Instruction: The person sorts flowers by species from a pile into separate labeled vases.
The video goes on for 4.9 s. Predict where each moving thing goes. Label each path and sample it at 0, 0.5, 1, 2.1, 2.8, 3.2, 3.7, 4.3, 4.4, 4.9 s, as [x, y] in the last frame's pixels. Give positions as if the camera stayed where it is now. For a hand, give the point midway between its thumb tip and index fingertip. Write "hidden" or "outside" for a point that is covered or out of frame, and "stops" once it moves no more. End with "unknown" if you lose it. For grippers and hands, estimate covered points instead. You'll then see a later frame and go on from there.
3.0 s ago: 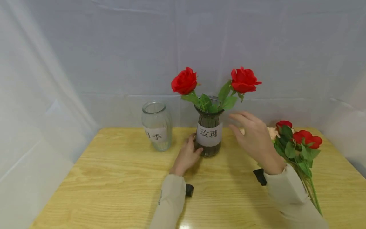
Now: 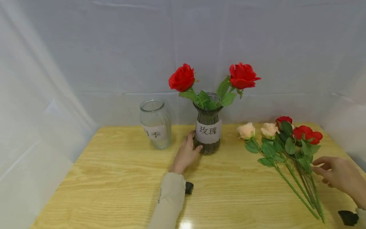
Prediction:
dark red rose with stem: [293, 148] [293, 148] [294, 149] [298, 147] [301, 141] [303, 138] [308, 136] [307, 133] [306, 132] [297, 127]
right hand: [304, 165] [300, 174] [296, 178] [298, 173] [295, 167] [297, 163] [294, 159] [290, 153] [290, 151] [280, 146]

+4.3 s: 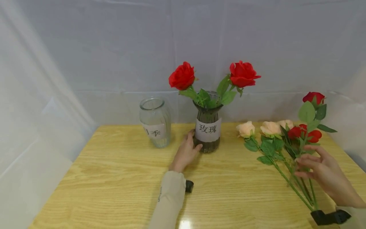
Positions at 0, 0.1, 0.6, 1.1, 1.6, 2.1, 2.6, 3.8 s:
dark red rose with stem: [307, 132] [305, 131] [297, 126] [293, 121] [302, 114] [305, 107] [309, 102] [301, 88]
right hand: [289, 151] [289, 149] [280, 145] [278, 137] [277, 129] [275, 120] [270, 111] [251, 97]

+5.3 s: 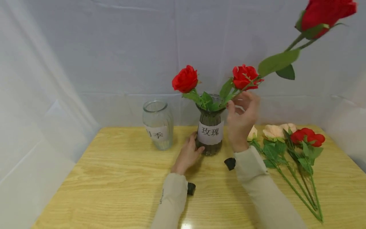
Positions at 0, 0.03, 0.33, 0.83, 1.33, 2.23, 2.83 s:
dark red rose with stem: [276, 65] [271, 64] [234, 71] [210, 102] stops
right hand: [228, 97] [227, 97] [215, 101] [216, 111] [228, 125] [252, 136] [262, 144]

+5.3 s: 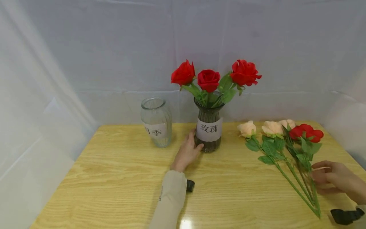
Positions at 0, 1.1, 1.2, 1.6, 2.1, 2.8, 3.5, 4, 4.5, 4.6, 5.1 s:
large bright red rose with stem: hidden [312, 148] [313, 146] [318, 137] [324, 128] [328, 124] [325, 118] [320, 113] [315, 103] [313, 101] [310, 95]

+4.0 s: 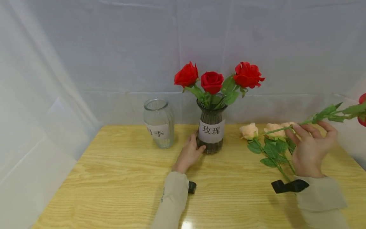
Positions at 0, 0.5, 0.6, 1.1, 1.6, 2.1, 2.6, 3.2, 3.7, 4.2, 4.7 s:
large bright red rose with stem: [323, 115] [319, 105] [317, 103] [314, 97] [308, 86] [299, 79] [274, 65] [291, 101] [267, 83] [253, 90] [249, 90]
right hand: [302, 120] [290, 110] [288, 108] [277, 102] [266, 94] [253, 92] [231, 94] [235, 101] [226, 103] [218, 108] [223, 103]

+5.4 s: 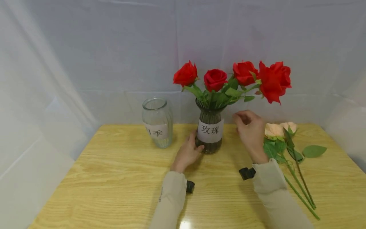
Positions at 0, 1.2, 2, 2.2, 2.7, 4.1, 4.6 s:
left hand: [194, 136] [176, 145] [144, 139] [146, 138] [152, 136] stops
right hand: [228, 115] [267, 137] [277, 145] [278, 146] [283, 145] unknown

